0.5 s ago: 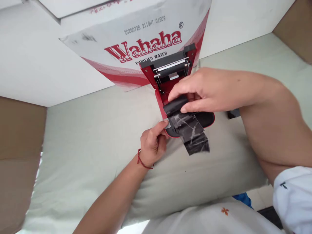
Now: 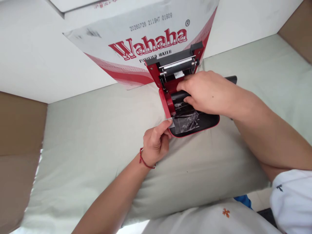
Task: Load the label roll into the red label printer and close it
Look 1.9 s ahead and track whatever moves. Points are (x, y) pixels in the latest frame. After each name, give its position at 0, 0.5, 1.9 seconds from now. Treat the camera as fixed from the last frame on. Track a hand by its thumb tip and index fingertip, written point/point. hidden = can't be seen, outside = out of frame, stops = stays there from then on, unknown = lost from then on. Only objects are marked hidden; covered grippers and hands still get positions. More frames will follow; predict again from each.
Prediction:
left hand: (168, 131)/(173, 119) (167, 132)/(185, 123) (179, 143)/(194, 137)
right hand: (188, 98)/(180, 97) (183, 86)/(180, 94) unknown

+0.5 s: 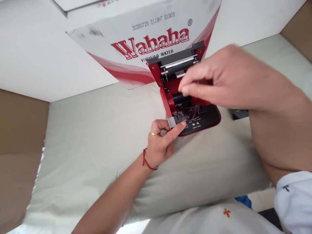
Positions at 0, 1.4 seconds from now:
left hand: (168, 131)/(186, 123) (180, 143)/(196, 136)

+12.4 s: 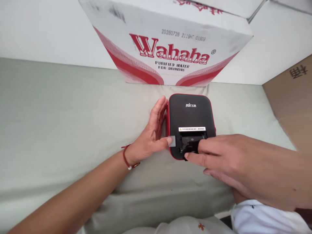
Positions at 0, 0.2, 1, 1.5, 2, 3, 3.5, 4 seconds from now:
black label roll with white core: (193, 142) (193, 142) (188, 116) (189, 118) (238, 146) (223, 159) stops
black label roll with white core: hidden hidden (210, 161) (210, 161) (210, 161) (212, 132) (188, 110) (195, 146)
left hand: (175, 142)/(165, 97) (176, 141)/(168, 98) (174, 140)/(169, 104) (175, 139)/(170, 104) (174, 139)/(170, 105) stops
right hand: (211, 162)/(188, 162) (203, 167)/(180, 157) (191, 118)/(186, 113) (196, 122)/(190, 117) (241, 146)/(238, 141) (223, 141)/(212, 129) (194, 113)/(187, 102) (201, 162)/(191, 148)

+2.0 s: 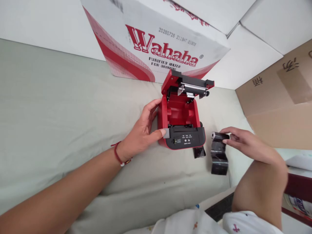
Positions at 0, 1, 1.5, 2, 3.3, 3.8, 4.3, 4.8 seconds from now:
black label roll with white core: (220, 137) (213, 140) stops
black label roll with white core: (199, 152) (201, 123) (179, 107) (187, 136) stops
right hand: (222, 137)/(220, 134) (210, 131)/(201, 121) (184, 110)/(178, 100) (192, 152)/(184, 139) (221, 91)/(216, 68) (210, 135)/(205, 112) (200, 132)/(193, 122) (201, 130)/(195, 120)

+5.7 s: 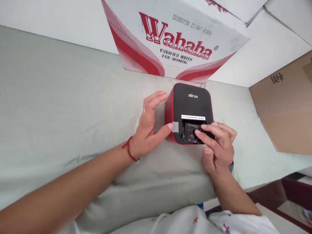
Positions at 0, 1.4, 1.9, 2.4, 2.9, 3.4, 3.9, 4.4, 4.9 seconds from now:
black label roll with white core: (231, 166) (231, 166) (231, 166) (231, 166) (231, 166) (231, 166) (217, 158) (203, 113) (187, 101)
black label roll with white core: (193, 132) (185, 112) (219, 113) (241, 114) (232, 135) (236, 132) (234, 134) stops
left hand: (173, 128)/(170, 98) (179, 126)/(175, 95) (178, 126)/(175, 95) (178, 126)/(175, 96) (177, 126)/(174, 95) (177, 125)/(175, 96) (177, 125)/(175, 95) (176, 134)/(175, 103) (182, 147)/(188, 135)
right hand: (207, 147)/(194, 131) (207, 134)/(200, 134) unknown

